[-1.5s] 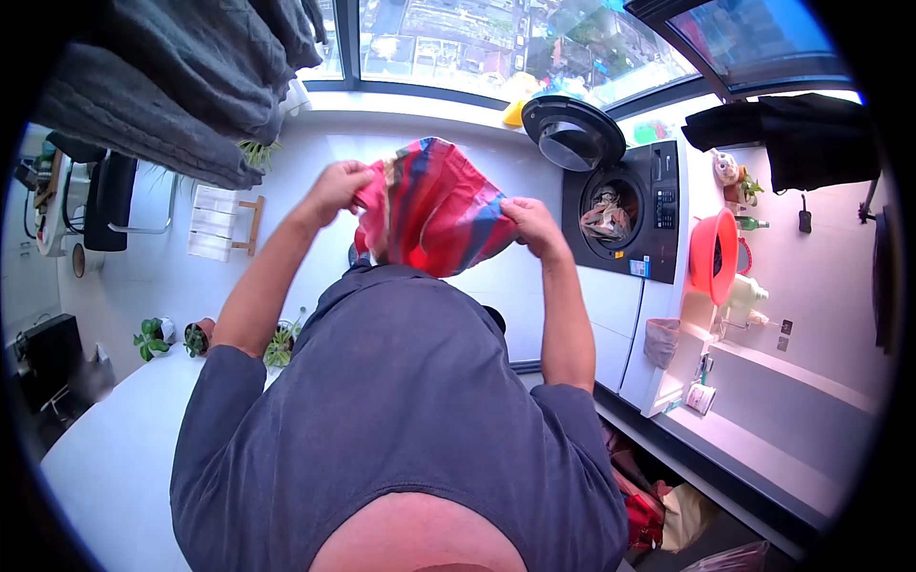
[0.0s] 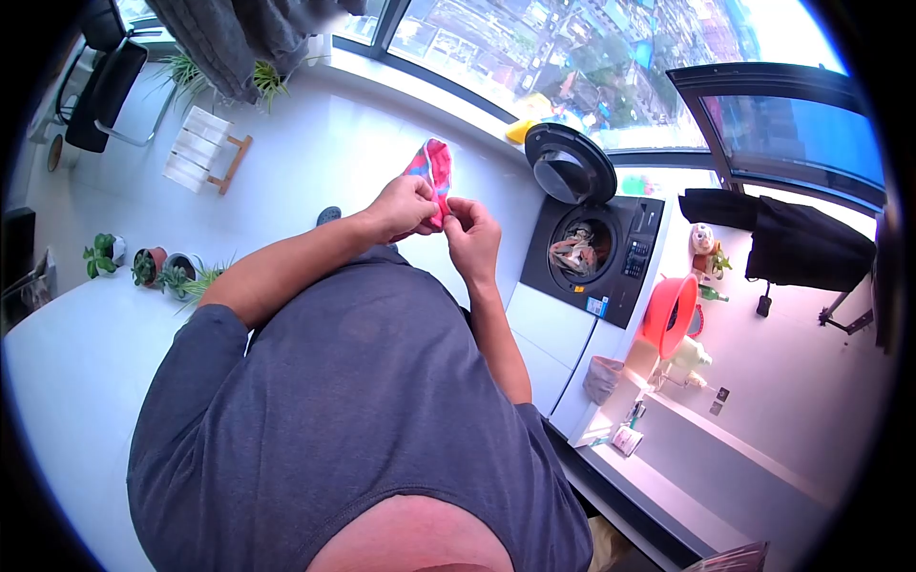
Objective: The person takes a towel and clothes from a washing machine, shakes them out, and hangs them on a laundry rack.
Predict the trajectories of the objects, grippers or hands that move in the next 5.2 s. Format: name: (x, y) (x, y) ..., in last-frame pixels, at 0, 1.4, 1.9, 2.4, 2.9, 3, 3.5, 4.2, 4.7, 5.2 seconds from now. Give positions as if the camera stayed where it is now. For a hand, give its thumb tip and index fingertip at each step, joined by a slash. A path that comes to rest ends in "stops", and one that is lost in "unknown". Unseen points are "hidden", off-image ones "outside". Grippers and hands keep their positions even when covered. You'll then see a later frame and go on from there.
red striped towel: (432, 174) (446, 181) (477, 209) (485, 196) (477, 214) (478, 221) (543, 281) (609, 284) (623, 312) (622, 325)
left hand: (437, 207)/(435, 203) (417, 140)/(446, 122) (441, 167)/(440, 153) (409, 122)/(416, 114) (374, 102)/(378, 95) (374, 109)/(378, 100) (449, 164)/(492, 121) (685, 243)/(688, 227) unknown
right hand: (451, 215)/(451, 203) (510, 206)/(512, 198) (558, 227)/(560, 219) (543, 209)/(544, 202) (565, 221)/(567, 211) (568, 224)/(569, 215) (586, 243)/(589, 232) (591, 289)/(605, 280) (488, 269)/(486, 265) (530, 254)/(525, 240)

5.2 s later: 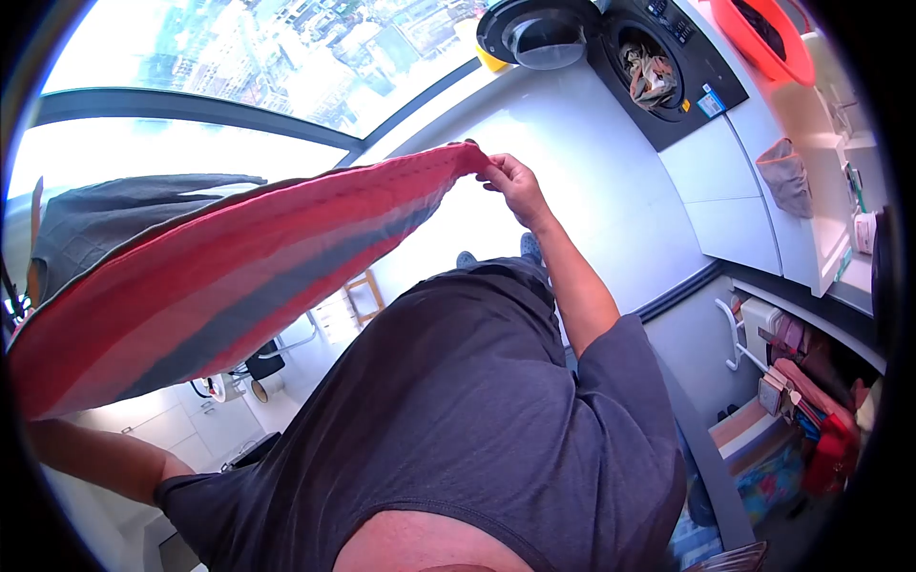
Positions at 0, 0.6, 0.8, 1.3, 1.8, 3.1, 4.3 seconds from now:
red striped towel: (236, 279) (208, 347) (208, 367) (224, 384) (251, 266) (195, 159) (80, 296)
right hand: (487, 165)/(479, 157) (417, 226)/(405, 221) (400, 237)/(388, 233) (381, 206)/(373, 213) (480, 85)/(467, 84) unknown

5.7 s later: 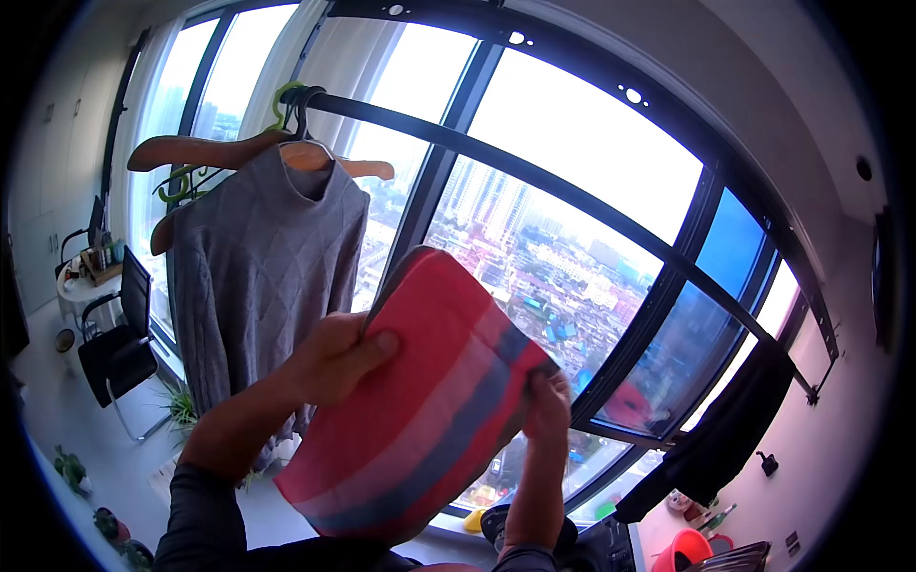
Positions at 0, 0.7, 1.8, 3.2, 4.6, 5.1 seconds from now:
red striped towel: (422, 400) (415, 300) (429, 267) (382, 269) (386, 297) (411, 268)
left hand: (394, 336)/(408, 342) (355, 205)/(371, 203) (434, 111)/(429, 116) (313, 162)/(302, 148) (389, 36)/(393, 55) unknown
right hand: (541, 374)/(533, 355) (563, 237)/(563, 231) (549, 155)/(563, 170) (534, 221)/(520, 232) (571, 96)/(557, 106) unknown

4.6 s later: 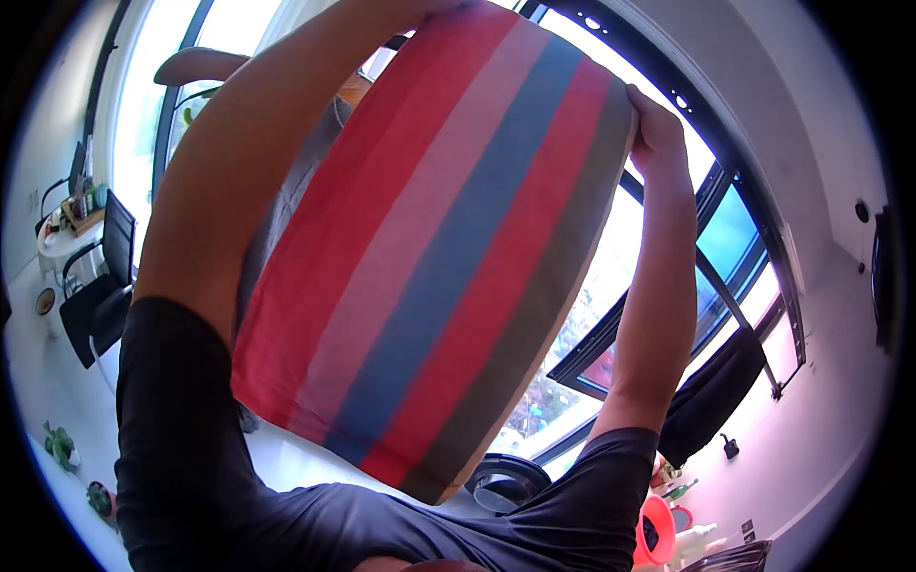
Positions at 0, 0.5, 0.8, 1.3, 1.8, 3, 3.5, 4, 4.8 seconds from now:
red striped towel: (444, 243) (458, 216) (464, 202) (455, 224) (462, 210) (449, 192) (435, 198) (415, 256) (415, 256)

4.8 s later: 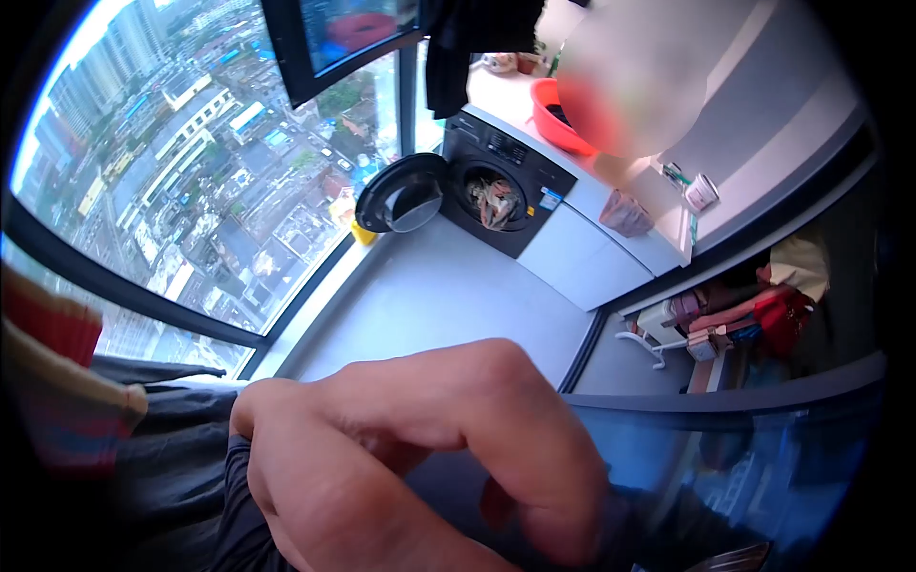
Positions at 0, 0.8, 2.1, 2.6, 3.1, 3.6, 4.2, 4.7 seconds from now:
black garment: (472, 36) (472, 36) (472, 36) outside outside outside outside outside
left hand: outside/(519, 541) (579, 124)/(583, 119) outside unknown
right hand: (497, 387)/(494, 390) (524, 366)/(524, 372) outside outside outside outside outside outside

